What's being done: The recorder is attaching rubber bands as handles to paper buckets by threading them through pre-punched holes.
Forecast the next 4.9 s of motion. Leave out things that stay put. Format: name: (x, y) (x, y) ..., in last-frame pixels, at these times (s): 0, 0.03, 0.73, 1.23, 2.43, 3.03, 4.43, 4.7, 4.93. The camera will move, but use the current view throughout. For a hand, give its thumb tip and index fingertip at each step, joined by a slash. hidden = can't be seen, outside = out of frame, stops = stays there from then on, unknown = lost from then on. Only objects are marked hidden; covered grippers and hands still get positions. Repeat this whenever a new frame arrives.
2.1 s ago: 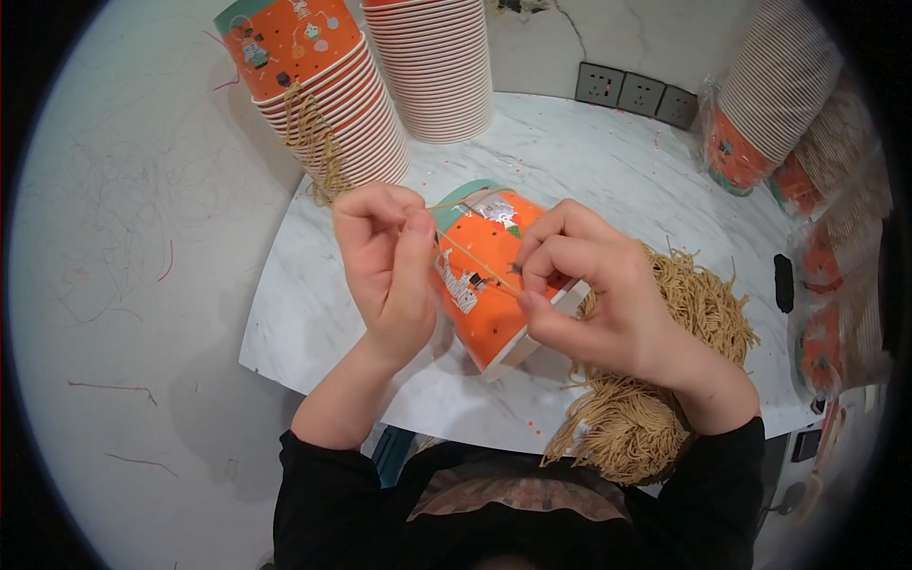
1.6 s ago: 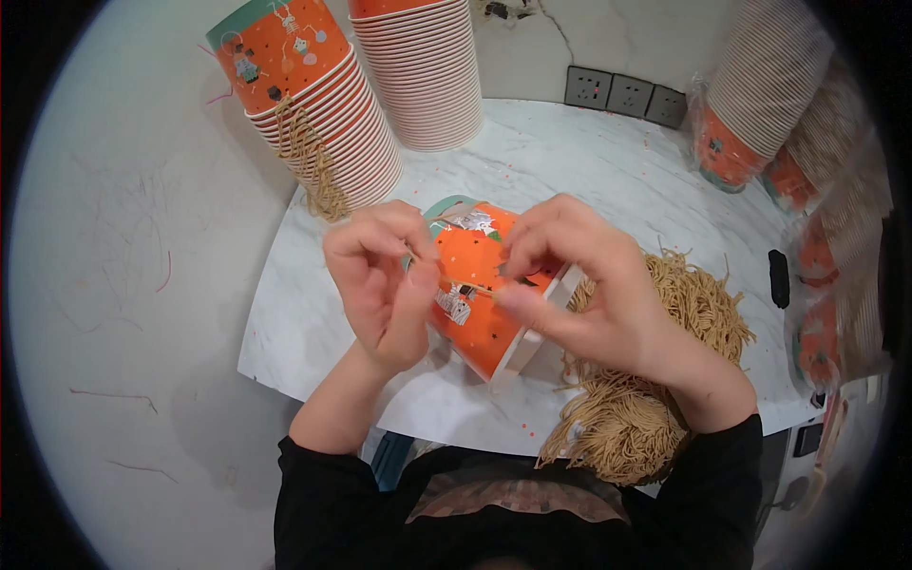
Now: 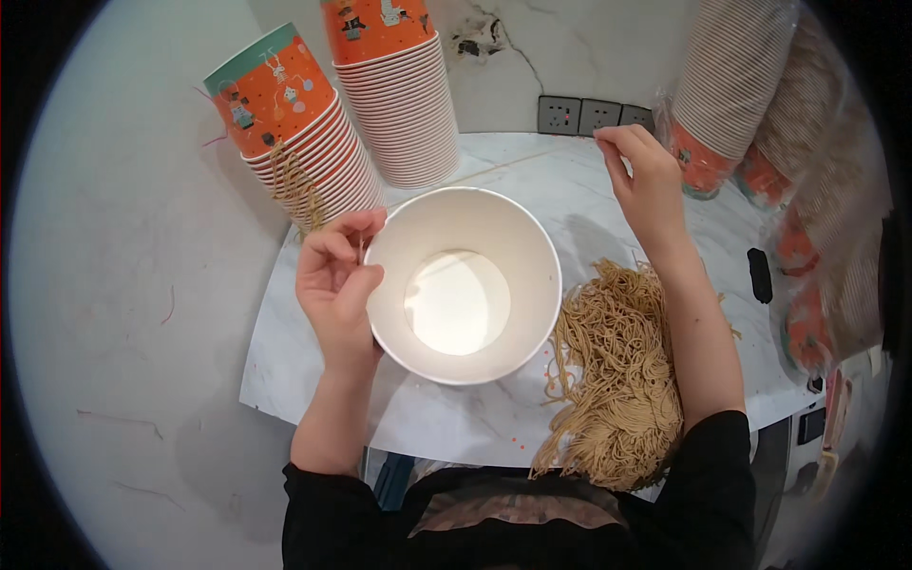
orange paper bucket: (462, 286) (460, 284) (463, 277) (461, 276) (461, 276) (488, 247) (511, 240) stops
tan rubber band string: (477, 174) (475, 174) (517, 172) (509, 249) (536, 317) (525, 301) (505, 281) (511, 282) (514, 284)
left hand: (378, 273)/(352, 261) (376, 268)/(349, 255) (385, 264)/(369, 262) (361, 256)/(352, 236) (535, 265)/(542, 246) (485, 262)/(449, 197) (495, 307)/(480, 260) (501, 315)/(494, 268) (502, 312)/(496, 268)
right hand: (610, 143)/(604, 122) (608, 146)/(603, 130) (673, 107)/(655, 95) (632, 143)/(609, 116) (641, 240)/(655, 223) (526, 236)/(523, 222) (519, 286)/(520, 275) (522, 287)/(524, 276) (526, 290)/(528, 279)

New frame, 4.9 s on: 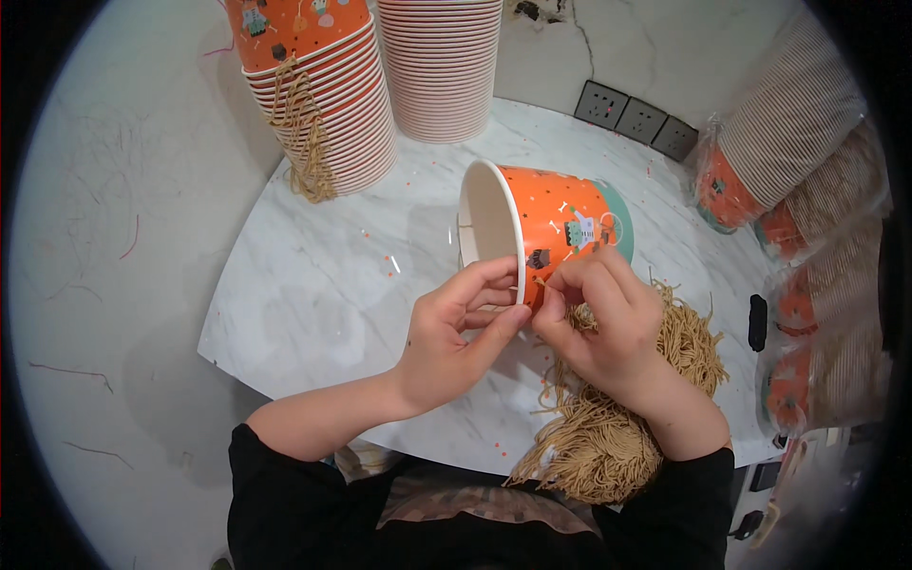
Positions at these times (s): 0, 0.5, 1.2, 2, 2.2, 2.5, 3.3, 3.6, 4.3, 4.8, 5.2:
orange paper bucket: (544, 231) (540, 237) (524, 240) (522, 246) (505, 247) (513, 213) (480, 251) (517, 248) (522, 246) (525, 241) (538, 260)
tan rubber band string: (542, 284) (537, 296) (530, 301) (541, 317) (548, 313) (568, 331) (570, 249) (581, 238) (579, 236) (583, 233) (581, 268)
left hand: (520, 311)/(523, 259) (508, 312)/(525, 280) (511, 296)/(523, 280) (518, 336)/(524, 320) (506, 335)/(523, 313) (526, 322)/(590, 215) (549, 258)/(549, 246) (558, 236)/(561, 223) (560, 235)/(547, 232) (565, 241)/(552, 230) (559, 226)/(554, 211)
right hand: (552, 293)/(561, 283) (548, 299)/(555, 286) (538, 305)/(544, 292) (538, 310)/(540, 286) (541, 312)/(530, 291) (550, 310)/(543, 296) (575, 274)/(576, 250) (586, 261)/(594, 230) (584, 251)/(587, 237) (588, 248)/(591, 233) (589, 282)/(593, 268)

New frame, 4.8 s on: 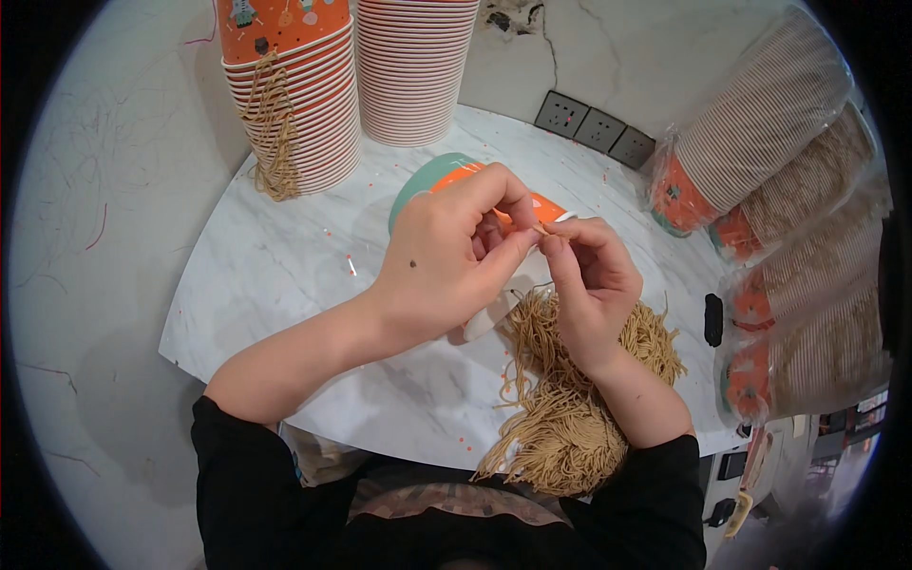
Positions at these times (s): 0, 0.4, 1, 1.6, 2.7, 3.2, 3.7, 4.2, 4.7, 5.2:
orange paper bucket: (484, 239) (498, 257) (481, 255) (480, 250) (481, 278) (471, 277) (467, 274) (448, 273) (444, 270) (456, 278)
tan rubber band string: (542, 231) (539, 263) (546, 257) (559, 271) (549, 260) (547, 245) (540, 246) (550, 257) (545, 254) (546, 242)
left hand: (524, 237)/(512, 227) (518, 223)/(515, 210) (523, 255)/(538, 242) (542, 273)/(549, 242) (518, 266)/(525, 260) (505, 257)/(520, 252) (507, 255)/(519, 248) (510, 264)/(536, 262) (513, 258)/(527, 252) (520, 247)/(521, 240)
right hand: (545, 244)/(549, 231) (547, 277)/(551, 263) (546, 268)/(552, 254) (560, 262)/(571, 245) (548, 263)/(548, 245) (543, 260)/(545, 235) (538, 256)/(541, 242) (535, 253)/(535, 243) (535, 246)/(540, 232) (551, 240)/(557, 232)

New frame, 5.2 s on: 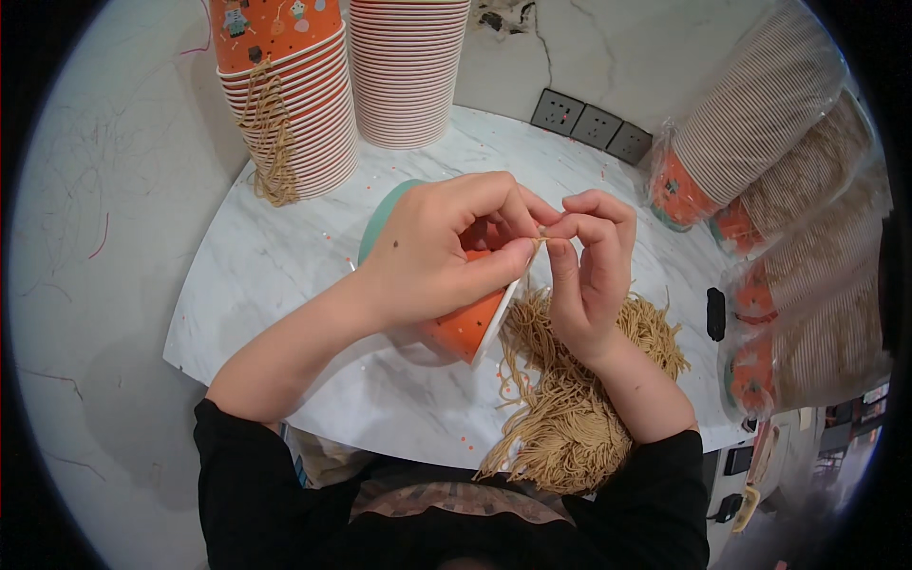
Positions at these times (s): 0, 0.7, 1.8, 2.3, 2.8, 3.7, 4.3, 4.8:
orange paper bucket: (453, 278) (471, 299) (463, 371) (461, 370) (460, 364) (467, 368) (471, 384) (466, 359)
tan rubber band string: (542, 239) (537, 254) (548, 314) (550, 271) (524, 274) (530, 255) (526, 286) (529, 271)
left hand: (515, 245)/(516, 238) (523, 252)/(507, 249) (516, 297)/(531, 295) (508, 280)/(525, 278) (499, 264)/(528, 259) (512, 273)/(512, 268) (517, 275)/(514, 286) (522, 268)/(517, 263)
right hand: (547, 237)/(553, 230) (545, 254)/(551, 238) (538, 306)/(547, 296) (549, 253)/(552, 243) (534, 249)/(533, 240) (544, 251)/(563, 227) (537, 290)/(565, 259) (545, 287)/(562, 266)

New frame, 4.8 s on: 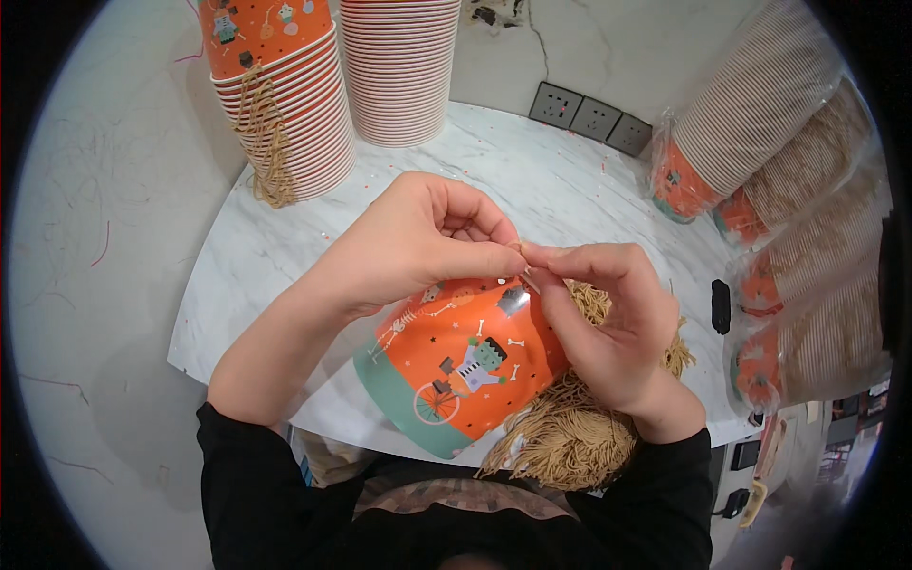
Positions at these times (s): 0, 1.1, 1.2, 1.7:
left hand: (517, 263)/(512, 258) (520, 243)/(518, 262) (521, 247)/(520, 262) (516, 238)/(508, 255)
right hand: (542, 282)/(558, 260) (543, 272)/(553, 262) (543, 273)/(553, 261) (522, 276)/(528, 259)

